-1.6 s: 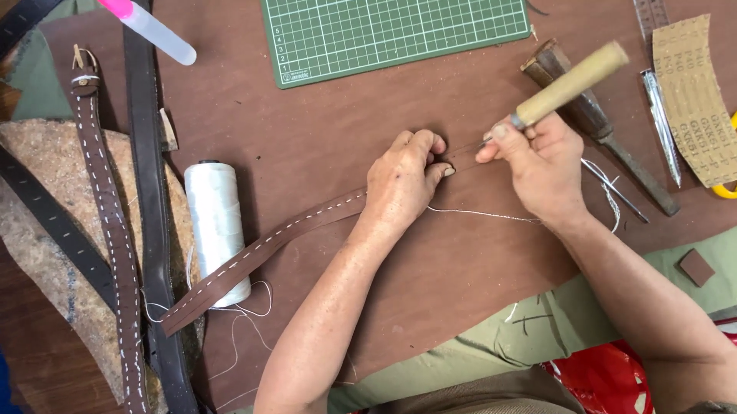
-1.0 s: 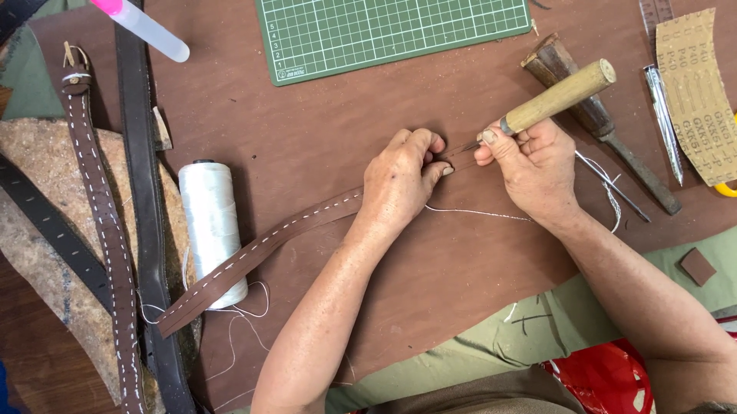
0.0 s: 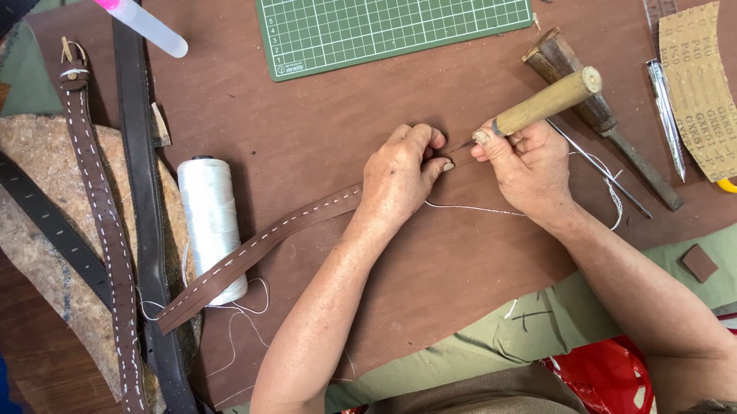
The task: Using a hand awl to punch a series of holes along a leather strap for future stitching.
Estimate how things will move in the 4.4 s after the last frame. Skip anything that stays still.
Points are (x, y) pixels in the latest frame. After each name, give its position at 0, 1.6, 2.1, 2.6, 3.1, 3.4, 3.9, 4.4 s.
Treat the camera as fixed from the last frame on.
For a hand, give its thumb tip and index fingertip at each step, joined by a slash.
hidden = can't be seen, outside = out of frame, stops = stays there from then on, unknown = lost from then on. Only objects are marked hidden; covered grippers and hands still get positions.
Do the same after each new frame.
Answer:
wooden-handled awl: (538, 107) (499, 120) (498, 128) (492, 128) (517, 122) (530, 122) (560, 110) (679, 80)
chisel with dark wooden handle: (598, 114) (674, 122) (608, 97) (576, 93) (607, 79) stops
left hand: (444, 167)/(439, 147) (501, 141)/(502, 124) (505, 145)/(503, 134) (507, 151)/(503, 113) (469, 159)/(460, 129) (456, 171)/(447, 142) (458, 171)/(448, 140) (456, 163)/(447, 139)
right hand: (481, 128)/(482, 135) outside/(710, 119) (599, 158)/(611, 77) (548, 128)/(575, 82) (502, 136)/(510, 97) (494, 133)/(507, 113) (546, 101)/(537, 108) (614, 75)/(637, 70)

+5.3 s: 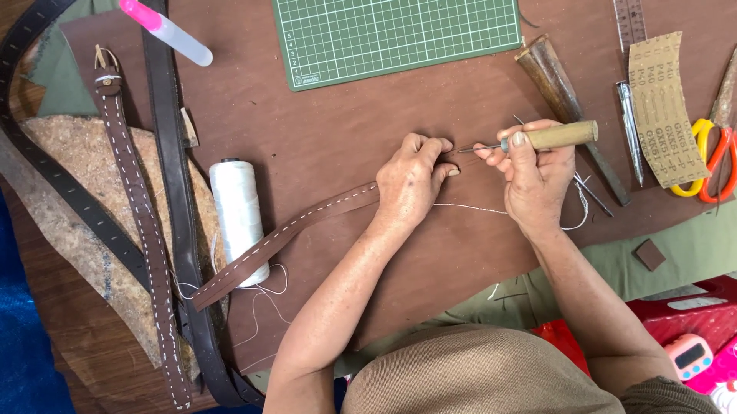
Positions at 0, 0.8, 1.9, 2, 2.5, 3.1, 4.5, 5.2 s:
wooden-handled awl: (546, 138) (547, 138) (510, 144) (496, 154) (486, 157) (481, 152) (501, 131) (627, 77)
chisel with dark wooden handle: (569, 113) (569, 113) (569, 113) (569, 113) (569, 113) (568, 95) (583, 119) (583, 119)
brown leather strap with one stitched edge: (317, 213) (316, 213) (318, 212) (321, 212) (333, 208) (333, 208) (324, 215) (323, 210)
left hand: (452, 172)/(448, 149) (452, 172)/(447, 149) (453, 172)/(447, 145) (457, 173)/(455, 133) (495, 197)/(504, 129) (489, 160)/(493, 151) (476, 168)/(472, 130) (451, 167)/(447, 153)
right hand: (517, 132)/(528, 125) (521, 131)/(529, 124) (477, 147)/(495, 131) (463, 157)/(483, 140) (468, 161)/(482, 152) (547, 107)/(577, 85) (471, 156)/(472, 145) (548, 97)/(549, 102)

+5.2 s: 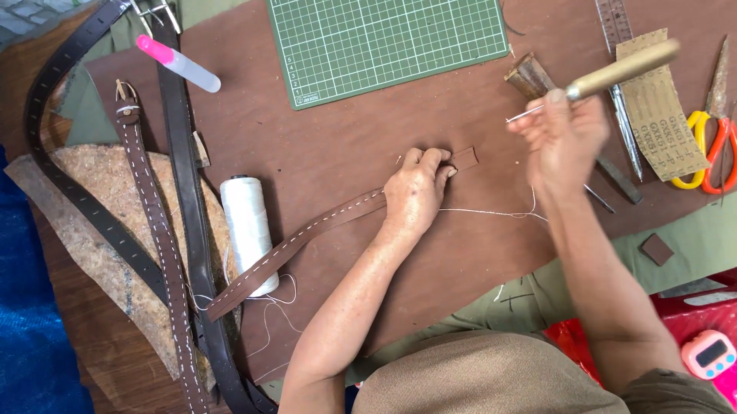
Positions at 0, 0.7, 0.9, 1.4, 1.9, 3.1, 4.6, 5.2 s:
wooden-handled awl: (608, 75) (535, 132) (534, 133) (531, 133) (528, 135) (520, 159) (489, 158) (489, 146)
chisel with dark wooden handle: (570, 127) (570, 127) (570, 127) (570, 127) (570, 127) (570, 127) (541, 133) (575, 129)
left hand: (449, 171)/(444, 159) (450, 173)/(444, 159) (450, 173)/(443, 159) (451, 172)/(444, 159) (450, 173)/(444, 158) (528, 173)/(532, 141) (494, 167)/(498, 163) (494, 166)/(491, 127)
right hand: (535, 99)/(537, 104) (488, 139)/(496, 132) (488, 139)/(494, 133) (485, 138)/(492, 133) (482, 140)/(490, 134) (504, 149)/(517, 139) (550, 181)/(560, 118) (472, 159)/(479, 157)

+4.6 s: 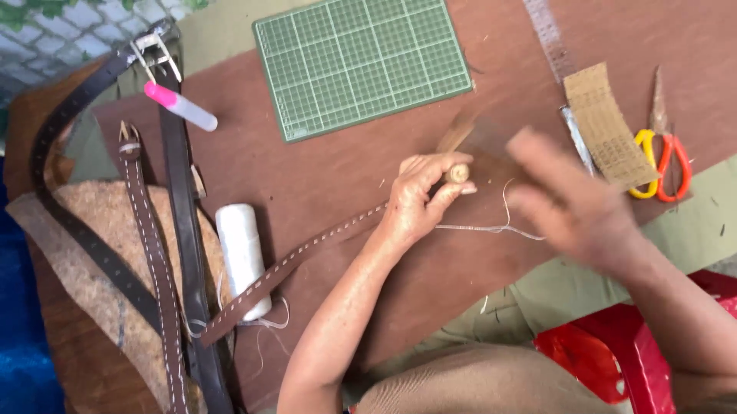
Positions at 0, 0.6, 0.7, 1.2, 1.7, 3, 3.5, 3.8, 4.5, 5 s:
wooden-handled awl: (457, 174) (458, 164) (469, 158) (500, 136) (501, 126) (485, 192) (498, 173) (479, 219) (491, 182) (495, 182)
chisel with dark wooden handle: (501, 149) (533, 147) stops
left hand: (463, 181)/(465, 177) (464, 181)/(458, 147) (449, 182)/(436, 148) (435, 190)/(426, 168) (435, 186)/(431, 172) (428, 183)/(424, 180) (427, 183)/(424, 180) (427, 183)/(424, 181) (437, 187)/(433, 174) (437, 188)/(434, 180)
right hand: (513, 191)/(514, 136) (446, 177)/(451, 175) (443, 176)/(447, 165) (469, 143)/(469, 143) (475, 132)/(474, 130) (453, 198)/(450, 190) (467, 173)/(476, 164) (457, 220)/(451, 213) (461, 190)/(468, 174) (461, 191)/(470, 175)

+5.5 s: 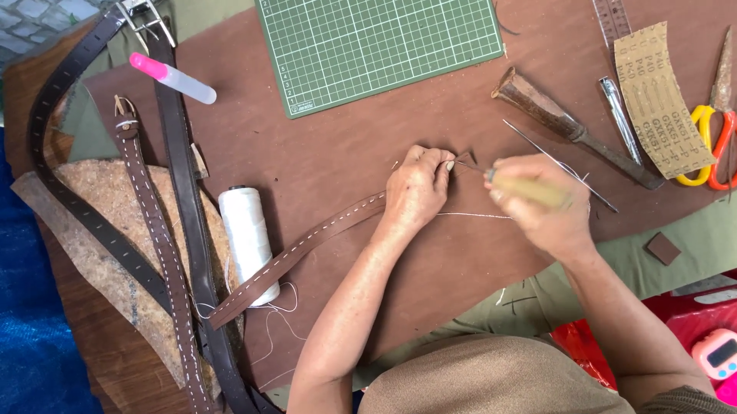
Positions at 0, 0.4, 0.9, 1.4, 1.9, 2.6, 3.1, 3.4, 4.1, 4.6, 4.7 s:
wooden-handled awl: (523, 187) (511, 196) (501, 210) (480, 218) (499, 215) (496, 220) (505, 219) (502, 217) (504, 217) (500, 216) (496, 218)
right hand: (492, 192)/(498, 172) (473, 215)/(469, 223) (490, 198)/(503, 176) (477, 226)/(484, 200) (487, 230)/(478, 214) (512, 215)/(496, 220) (510, 220)/(484, 217) (501, 230)/(506, 203) (510, 229)/(505, 214) (493, 225)/(494, 215) (499, 219)/(490, 215)

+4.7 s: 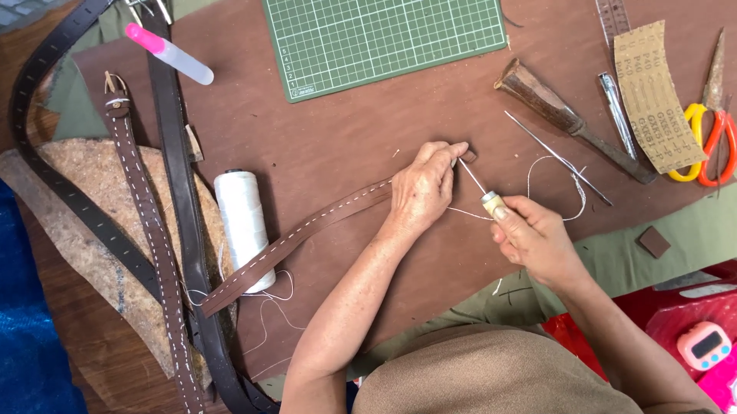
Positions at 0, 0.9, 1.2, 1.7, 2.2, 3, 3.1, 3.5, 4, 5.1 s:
wooden-handled awl: (496, 208) (500, 218) (508, 224) (543, 203) (531, 163) (535, 119) (535, 120) (534, 119) (517, 118) (492, 131)
chisel with dark wooden handle: (571, 123) (571, 123) (571, 123) (571, 123) (571, 123) (571, 123) (571, 123) (571, 123) (571, 123) (570, 104)
left hand: (450, 166)/(468, 146) (460, 168)/(462, 154) (455, 163)/(456, 154) (453, 163)/(448, 145) (455, 150)/(447, 147) (448, 160)/(443, 151) (448, 160)/(443, 151) (448, 160)/(443, 152) (447, 155)/(446, 147) (501, 146)/(504, 123)
right hand: (499, 209)/(490, 205) (508, 205)/(484, 220) (520, 216)/(494, 231) (544, 213)/(554, 198) (505, 164)/(518, 145) (498, 124)/(508, 113) (497, 123)/(507, 113) (494, 126)/(508, 113) (476, 134)/(496, 117) (552, 115)/(565, 85)

